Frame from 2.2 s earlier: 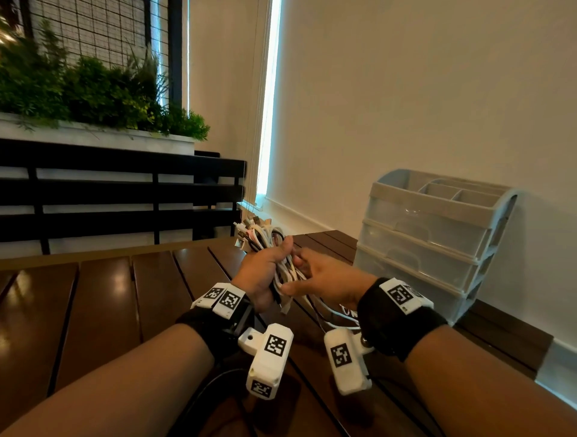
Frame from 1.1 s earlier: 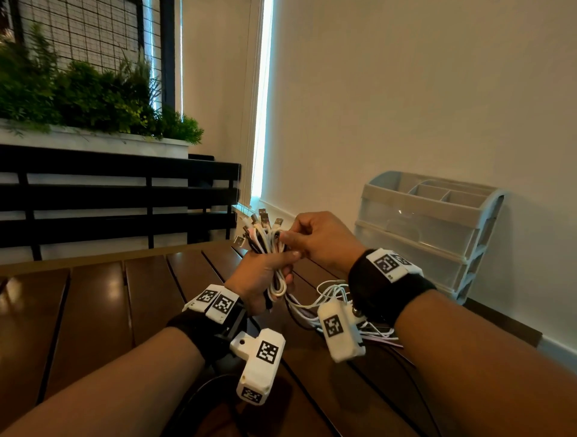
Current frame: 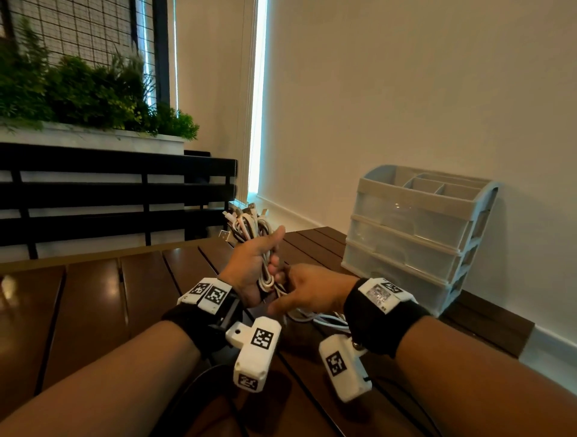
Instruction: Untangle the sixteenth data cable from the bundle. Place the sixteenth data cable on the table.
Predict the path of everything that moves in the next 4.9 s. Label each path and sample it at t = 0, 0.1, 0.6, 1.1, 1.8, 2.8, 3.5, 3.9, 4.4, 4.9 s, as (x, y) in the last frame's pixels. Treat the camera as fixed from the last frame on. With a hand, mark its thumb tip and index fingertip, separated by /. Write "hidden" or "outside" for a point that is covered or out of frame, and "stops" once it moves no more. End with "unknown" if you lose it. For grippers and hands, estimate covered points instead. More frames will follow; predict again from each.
bundle of data cables: (257, 247) (252, 244) (254, 250) (281, 264) (287, 267) (279, 264) (277, 259) (283, 262) (265, 255) (269, 261)
left hand: (285, 229)/(275, 252) (276, 224)/(270, 245) (279, 232)/(271, 251) (304, 256)/(314, 266) (311, 295)/(310, 279) (301, 277)/(304, 275) (297, 254)/(295, 262) (308, 263)/(302, 272) (287, 248)/(280, 258) (291, 263)/(288, 270)
right hand: (264, 312)/(274, 299) (270, 304)/(282, 307) (303, 292)/(313, 293) (312, 282)/(308, 284) (309, 290)/(309, 291) (299, 257)/(298, 248) (336, 256)/(332, 252) (299, 269)/(291, 226) (345, 228)/(350, 222) (289, 254)/(288, 243)

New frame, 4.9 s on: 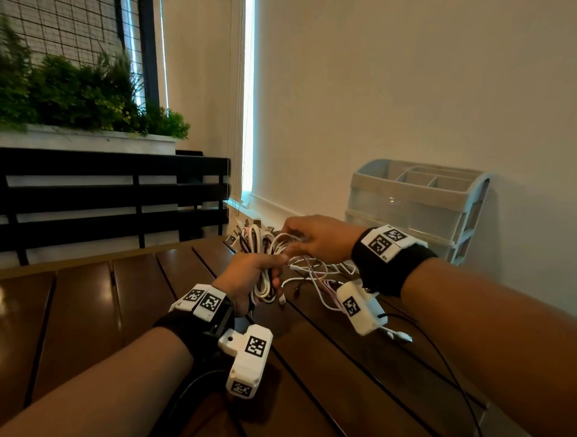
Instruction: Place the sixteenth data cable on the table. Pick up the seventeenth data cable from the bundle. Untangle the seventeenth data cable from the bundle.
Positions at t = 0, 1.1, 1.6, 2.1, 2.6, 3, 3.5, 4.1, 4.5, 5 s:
left hand: (286, 261)/(283, 267) (283, 245)/(286, 258) (289, 253)/(284, 261) (282, 251)/(274, 261) (278, 248)/(272, 256) (282, 252)/(273, 261) (281, 250)/(275, 261) (286, 258)/(280, 261) (289, 263)/(295, 256) (290, 259)/(292, 247)
right hand: (284, 252)/(283, 240) (286, 246)/(281, 249) (286, 241)/(296, 248) (294, 241)/(298, 235) (314, 225)/(320, 235) (322, 226)/(334, 237) (282, 256)/(271, 236) (293, 226)/(293, 239) (284, 234)/(281, 250) (280, 232)/(269, 239)

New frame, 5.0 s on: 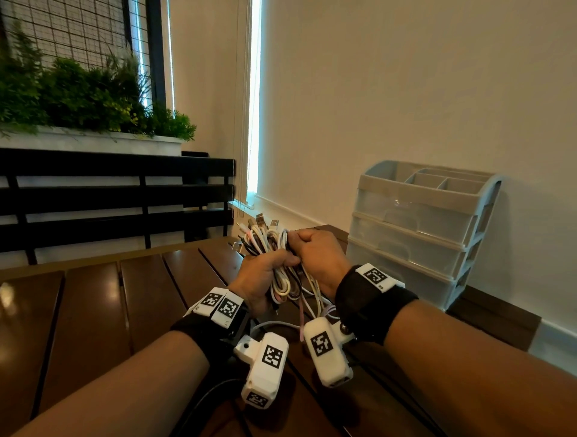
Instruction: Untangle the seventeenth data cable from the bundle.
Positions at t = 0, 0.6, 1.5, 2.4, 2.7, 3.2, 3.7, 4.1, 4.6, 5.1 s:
bundle of data cables: (278, 259) (281, 262) (269, 258) (257, 257) (252, 253) (245, 254) (244, 253) (251, 255) (272, 268) (285, 278)
left hand: (299, 261)/(300, 249) (296, 259)/(299, 250) (288, 251)/(286, 244) (273, 238)/(276, 239) (265, 233)/(271, 245) (261, 235)/(262, 243) (260, 234)/(259, 243) (264, 236)/(270, 250) (294, 270)/(292, 270) (307, 289)/(318, 286)
right hand: (288, 234)/(276, 241) (291, 232)/(279, 236) (280, 288)/(271, 272) (287, 283)/(290, 288) (295, 280)/(301, 277) (309, 286)/(316, 280) (335, 301)/(333, 269) (273, 288)/(281, 288) (303, 302)/(310, 298) (314, 294)/(322, 283)

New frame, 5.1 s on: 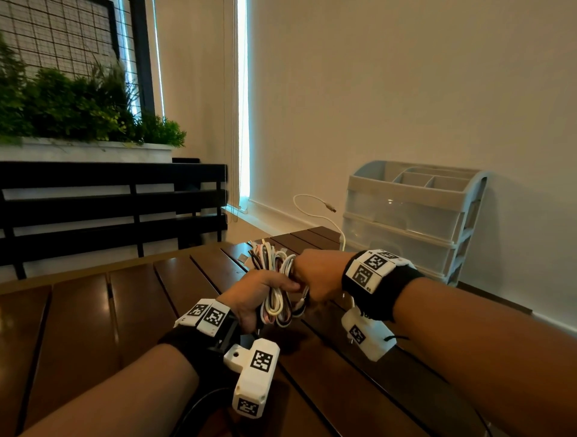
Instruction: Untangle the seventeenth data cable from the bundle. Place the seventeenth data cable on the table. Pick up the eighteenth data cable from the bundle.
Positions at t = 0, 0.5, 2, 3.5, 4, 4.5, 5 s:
left hand: (297, 292)/(309, 289) (307, 302)/(308, 301) (292, 279)/(294, 276) (291, 270)/(288, 281) (286, 262)/(287, 276) (289, 260)/(296, 268) (292, 265)/(304, 265)
right hand: (305, 297)/(313, 286) (301, 293)/(306, 283) (309, 252)/(305, 248) (302, 244)/(313, 261) (290, 255)/(287, 270) (286, 263)/(290, 287) (297, 283)/(300, 290)

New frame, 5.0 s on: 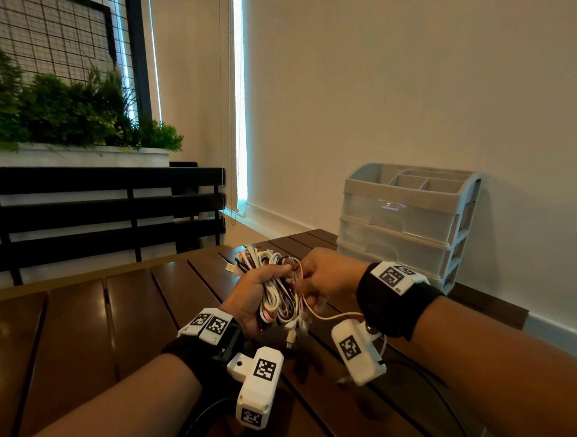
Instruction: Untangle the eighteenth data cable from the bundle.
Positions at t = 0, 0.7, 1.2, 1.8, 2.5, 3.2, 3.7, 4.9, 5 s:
bundle of data cables: (275, 287) (273, 281) (265, 277) (277, 280) (267, 276) (260, 272) (267, 273) (254, 272) (258, 273)
left hand: (288, 269)/(301, 268) (292, 275)/(297, 269) (286, 270)/(290, 269) (300, 280)/(304, 272) (291, 271)/(301, 276) (281, 263)/(282, 271) (283, 266)/(289, 258) (272, 264)/(272, 273) (276, 267)/(276, 273)
right hand: (294, 286)/(297, 293) (282, 273)/(294, 283) (275, 295)/(269, 274) (284, 257)/(292, 261) (275, 302)/(275, 277) (289, 301)/(297, 308) (281, 305)/(287, 312) (330, 262)/(334, 270) (321, 261)/(324, 265)

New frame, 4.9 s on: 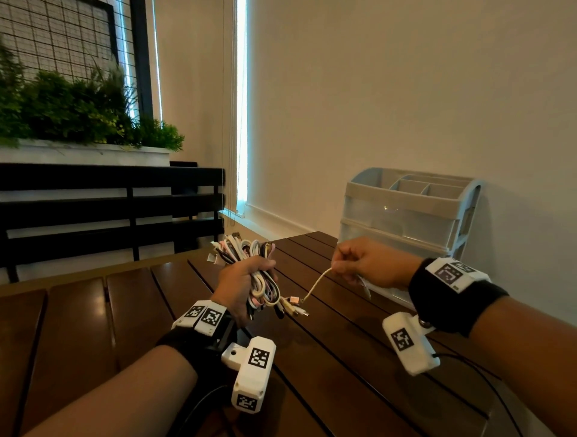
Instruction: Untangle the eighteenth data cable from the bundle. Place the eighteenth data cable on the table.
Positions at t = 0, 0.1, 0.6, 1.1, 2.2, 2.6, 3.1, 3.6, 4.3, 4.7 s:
bundle of data cables: (256, 273) (260, 275) (275, 280) (279, 283) (278, 279) (292, 258) (311, 232) (330, 221) (300, 205) (310, 207)
translucent plastic storage box with drawers: (406, 237) (406, 237) (406, 237) (406, 237) (406, 237) (406, 237) (406, 237) (407, 241) (389, 269) (387, 267)
left hand: (274, 265)/(274, 274) (279, 269)/(278, 275) (295, 275)/(296, 277) (301, 281)/(301, 276) (300, 276)/(296, 275) (311, 255)/(311, 257) (337, 223)/(324, 228) (354, 229)/(345, 216) (304, 224)/(303, 210) (331, 231)/(322, 221)
right hand: (332, 265)/(335, 273) (322, 263)/(325, 268) (293, 257)/(294, 264) (299, 264)/(300, 257) (289, 260)/(295, 251) (303, 267)/(313, 271) (399, 183)/(409, 172) (402, 201)/(417, 181) (412, 226)/(414, 185) (442, 194)/(455, 226)

